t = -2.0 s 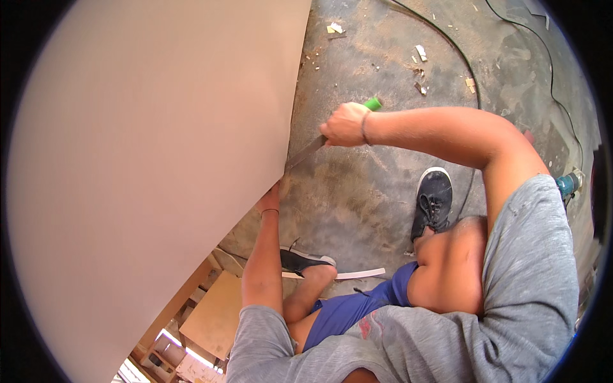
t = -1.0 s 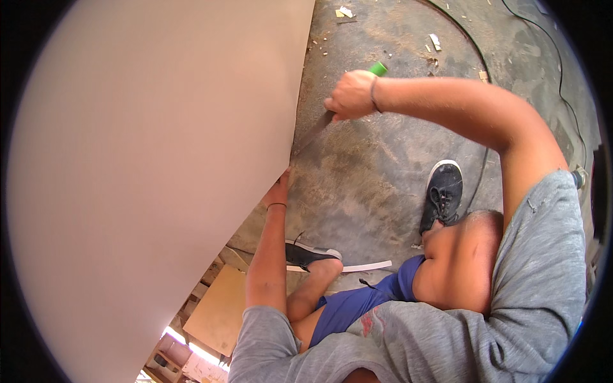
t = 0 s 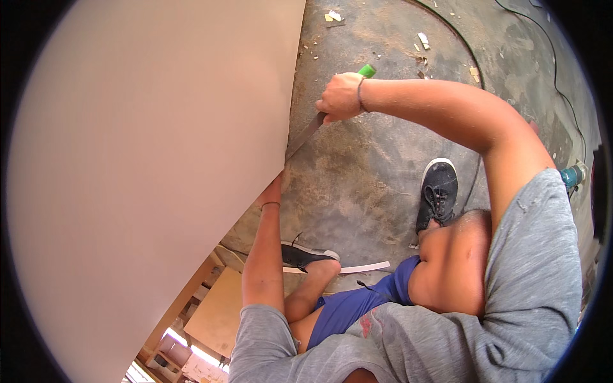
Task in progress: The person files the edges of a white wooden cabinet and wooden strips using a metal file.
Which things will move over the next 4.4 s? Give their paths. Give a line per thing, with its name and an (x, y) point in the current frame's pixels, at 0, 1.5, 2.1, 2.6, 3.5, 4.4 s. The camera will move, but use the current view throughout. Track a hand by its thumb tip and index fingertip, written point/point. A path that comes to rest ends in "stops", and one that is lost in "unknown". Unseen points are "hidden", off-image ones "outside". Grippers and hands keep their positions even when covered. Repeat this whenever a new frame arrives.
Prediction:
metal file with green handle: (328, 112) (393, 128) (378, 129) (382, 138) (375, 143) (401, 125)
left hand: (285, 165)/(265, 160) (282, 150)/(282, 154) (277, 156)/(281, 154) (204, 252)/(183, 216) (199, 245)/(192, 223) (210, 220)/(219, 204)
right hand: (330, 121)/(333, 105) (407, 133)/(415, 126) (391, 135)/(396, 144) (387, 141)/(391, 147) (384, 147)/(388, 152) (417, 135)/(427, 124)

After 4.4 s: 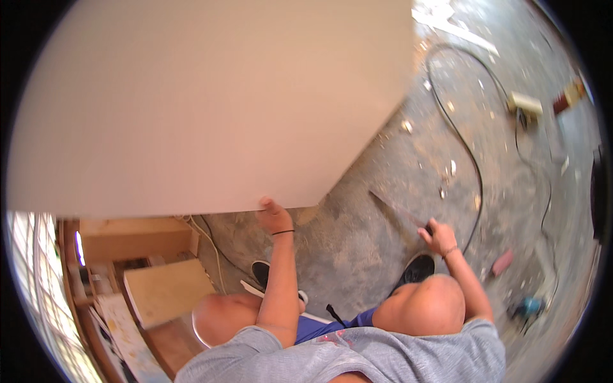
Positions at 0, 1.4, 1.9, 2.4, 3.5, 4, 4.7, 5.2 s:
metal file with green handle: (412, 219) (425, 225) stops
left hand: (264, 198)/(266, 198) (311, 181)/(291, 181) (308, 170)/(296, 177) (311, 171)/(297, 175) (145, 98)/(144, 89) (230, 128)/(222, 108) (148, 185)/(154, 171) (160, 207)/(171, 196)

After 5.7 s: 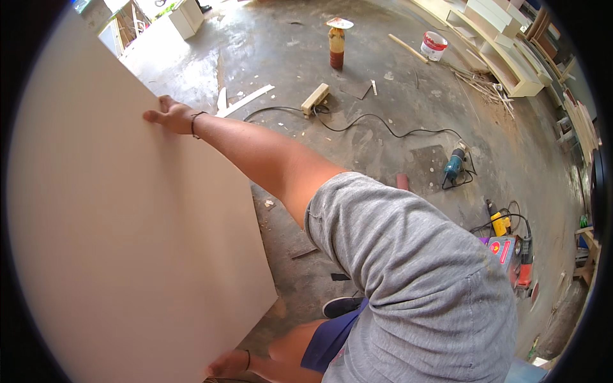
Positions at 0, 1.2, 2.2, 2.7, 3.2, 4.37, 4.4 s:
white wooden cabinet: (125, 220) (143, 302) (135, 296) (149, 311) stops
pale wooden plank: hidden hidden hidden (170, 173) (170, 173) (252, 129) (255, 125)
left hand: (204, 368)/(201, 364) outside/(216, 369) outside/(208, 379) unknown
right hand: (144, 119)/(159, 103) (147, 103)/(167, 86) (153, 106)/(170, 94) (236, 130)/(238, 131) (205, 171)/(200, 166) (291, 93)/(287, 101) (294, 86)/(289, 94)

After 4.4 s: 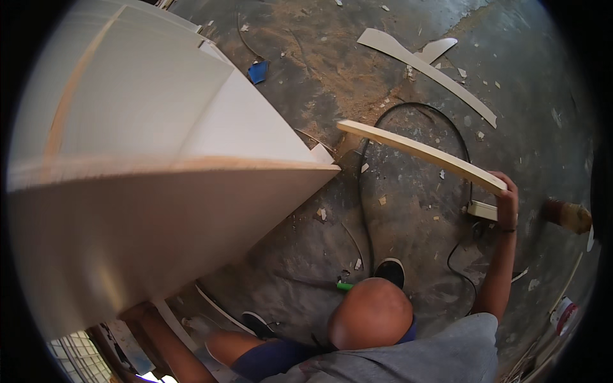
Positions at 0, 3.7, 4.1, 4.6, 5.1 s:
metal file with green handle: (330, 284) (330, 284) (321, 274) (311, 277) (283, 268)
white wooden cabinet: (144, 168) (144, 168) (144, 168) (199, 205) (187, 200)
pale wooden plank: (424, 151) (200, 252) (199, 252) (201, 265) (201, 265)

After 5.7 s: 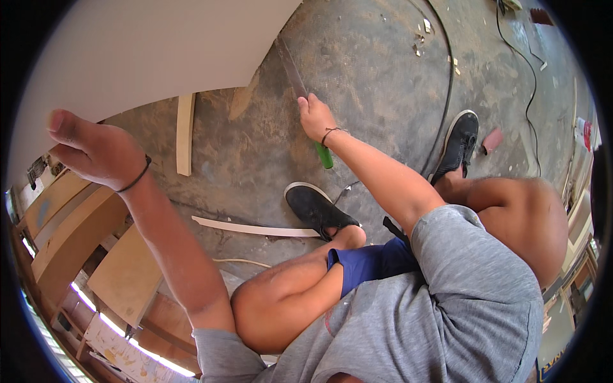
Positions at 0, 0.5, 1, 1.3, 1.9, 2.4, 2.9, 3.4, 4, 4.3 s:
metal file with green handle: (305, 103) (303, 105) (293, 106) (293, 116) (282, 109) (272, 120) (312, 101) (301, 109) (289, 118) (281, 127)
white wooden cabinet: (144, 53) (150, 49) (151, 45) (148, 52) (153, 34) (148, 41) stops
left hand: (51, 122)/(72, 110) (53, 124)/(75, 118) (52, 125)/(81, 119) (52, 125)/(79, 117) (51, 127)/(61, 117) (56, 122)/(70, 115) (51, 123)/(59, 110) (49, 126)/(53, 107) (51, 128)/(59, 113) (50, 128)/(59, 110)
right hand: (301, 100)/(307, 106) (297, 101)/(302, 108) (287, 101)/(294, 106) (290, 113)/(296, 118) (277, 102)/(283, 109) (266, 114)/(274, 119) (307, 101)/(308, 109) (295, 107)/(298, 114) (286, 117)/(291, 121) (277, 123)/(283, 128)

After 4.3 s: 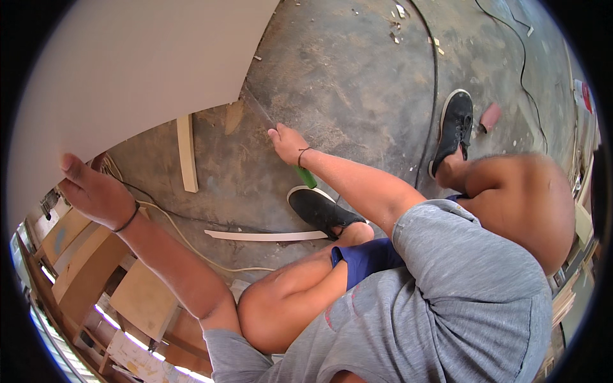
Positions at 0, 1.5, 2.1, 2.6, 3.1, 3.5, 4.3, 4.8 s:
metal file with green handle: (277, 132) (315, 50) (300, 71) (288, 79) (294, 84) (299, 90) (297, 92) (294, 102)
white wooden cabinet: (134, 72) (127, 29) (134, 31) (133, 39) (133, 44) (136, 48) (135, 53) (134, 61)
left hand: (58, 158)/(64, 143) (58, 181)/(67, 156) (56, 178)/(56, 163) (58, 179)/(54, 165) (58, 180)/(54, 173) (60, 175)/(53, 162) (57, 182)/(58, 163) (58, 183)/(57, 166)
right hand: (271, 129)/(278, 133) (310, 43)/(308, 52) (293, 65)/(297, 71) (285, 75)/(290, 79) (284, 81)/(290, 86) (290, 88)/(295, 93) (289, 89)/(295, 94) (286, 97)/(290, 101)

